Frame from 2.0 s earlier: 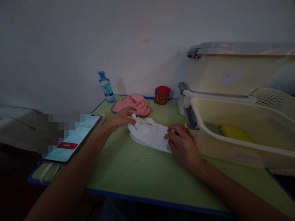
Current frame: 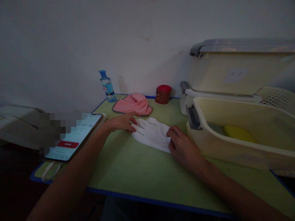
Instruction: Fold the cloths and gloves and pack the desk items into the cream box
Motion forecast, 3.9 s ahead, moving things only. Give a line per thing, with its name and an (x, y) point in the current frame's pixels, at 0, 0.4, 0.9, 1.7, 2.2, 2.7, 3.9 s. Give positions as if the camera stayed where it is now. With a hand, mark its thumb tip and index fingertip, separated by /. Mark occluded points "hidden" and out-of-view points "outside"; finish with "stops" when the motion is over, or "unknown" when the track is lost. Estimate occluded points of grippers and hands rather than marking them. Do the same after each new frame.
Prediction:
pair of white gloves: (154, 134) (154, 134) (154, 134) (154, 133) (154, 134) (148, 150) (150, 139)
left hand: (135, 131)/(140, 118) (133, 131)/(139, 119) (135, 129)/(137, 120) (133, 126)/(132, 120) (134, 124)/(133, 119) (144, 131)/(143, 133) (158, 152)/(159, 134)
right hand: (173, 140)/(166, 138) (172, 141)/(165, 139) (170, 141)/(166, 140) (170, 144)/(159, 140) (168, 144)/(159, 142) (159, 164)/(155, 169) (168, 141)/(161, 141)

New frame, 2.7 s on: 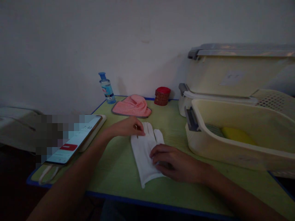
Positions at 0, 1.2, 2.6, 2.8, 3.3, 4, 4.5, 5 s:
pair of white gloves: (147, 152) (149, 141) (149, 140) (149, 140) (149, 140) (149, 139) (149, 141) (147, 145)
left hand: (143, 133)/(142, 135) (157, 154)/(159, 136) (143, 160)/(155, 141) (143, 160)/(155, 141) (145, 162)/(156, 140) (149, 164)/(157, 139) (154, 152)/(157, 136) (148, 160)/(155, 137)
right hand: (158, 166)/(154, 171) (167, 143)/(160, 143) (166, 146)/(160, 146) (167, 146)/(161, 146) (167, 147)/(163, 147) (167, 149)/(163, 149) (166, 153)/(162, 152) (170, 152)/(166, 153)

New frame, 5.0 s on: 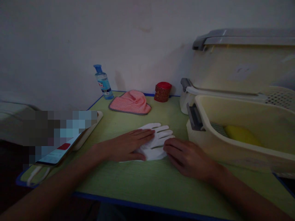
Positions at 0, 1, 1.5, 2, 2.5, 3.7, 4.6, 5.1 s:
pair of white gloves: (146, 144) (145, 146) (144, 149) stops
left hand: (147, 159)/(154, 135) (145, 163)/(154, 136) (142, 170)/(156, 140) (147, 168)/(157, 141) (147, 168)/(157, 141) (144, 169)/(157, 140) stops
right hand: (170, 152)/(165, 153) (170, 162)/(163, 164) (165, 147)/(163, 149) (166, 147)/(166, 147) (166, 143)/(166, 146) (169, 144)/(168, 147) (178, 148)/(171, 149) (181, 151)/(172, 149)

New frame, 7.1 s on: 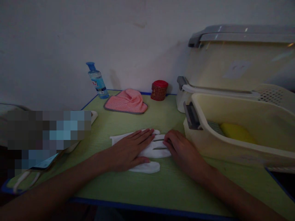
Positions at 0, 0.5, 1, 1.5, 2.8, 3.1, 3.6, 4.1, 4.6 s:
pair of white gloves: (142, 151) (141, 151) (141, 152) (141, 151) (141, 145) (141, 145) (144, 142) (147, 142) (147, 142)
right hand: (167, 141)/(165, 144) (168, 141)/(166, 145) (169, 141)/(165, 142) (166, 137)/(161, 137) (157, 151)/(152, 150) (153, 159)/(150, 157) (157, 151)/(159, 151) (166, 146)/(163, 146) (170, 145)/(163, 146)

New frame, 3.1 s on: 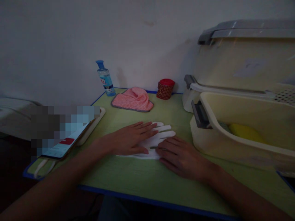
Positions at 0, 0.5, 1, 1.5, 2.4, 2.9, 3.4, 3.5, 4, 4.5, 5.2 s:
pair of white gloves: (147, 142) (151, 140) (153, 139) stops
left hand: (149, 153)/(158, 132) (157, 145)/(158, 130) (152, 151)/(159, 132) (153, 151)/(164, 144) (153, 155)/(166, 145) (154, 158)/(163, 141) (153, 155)/(161, 131) (153, 155)/(160, 130) (153, 153)/(160, 151) (153, 155)/(162, 150) (154, 154)/(160, 153)
right hand: (160, 156)/(156, 154) (164, 148)/(165, 148) (173, 144)/(169, 144) (176, 143)/(169, 144) (168, 143)/(167, 142) (169, 144)/(163, 140) (167, 146)/(162, 146) (167, 146)/(164, 146) (170, 142)/(172, 142) (169, 138)/(175, 139) (165, 137)/(174, 136)

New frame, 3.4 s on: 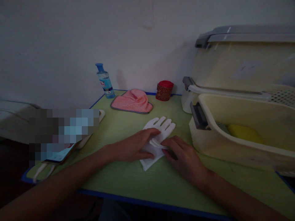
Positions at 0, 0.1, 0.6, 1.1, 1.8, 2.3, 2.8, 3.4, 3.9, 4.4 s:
pair of white gloves: (153, 142) (153, 142) (153, 142) (154, 142) (154, 142) (153, 142) (153, 142) (153, 143) (153, 143) (156, 150)
left hand: (153, 157)/(160, 133) (153, 157)/(160, 131) (153, 155)/(160, 152) (153, 157)/(162, 152) (154, 156)/(160, 155) (153, 157)/(161, 156) (153, 158)/(161, 153) (153, 159)/(162, 138) (153, 157)/(163, 139) (152, 151)/(163, 145)
right hand: (166, 148)/(162, 148) (167, 148)/(164, 148) (169, 143)/(172, 143) (169, 140)/(175, 140) (165, 138)/(173, 138) (167, 146)/(166, 145) (166, 147)/(162, 143) (165, 152)/(161, 152) (165, 153)/(159, 152) (170, 155)/(165, 155)

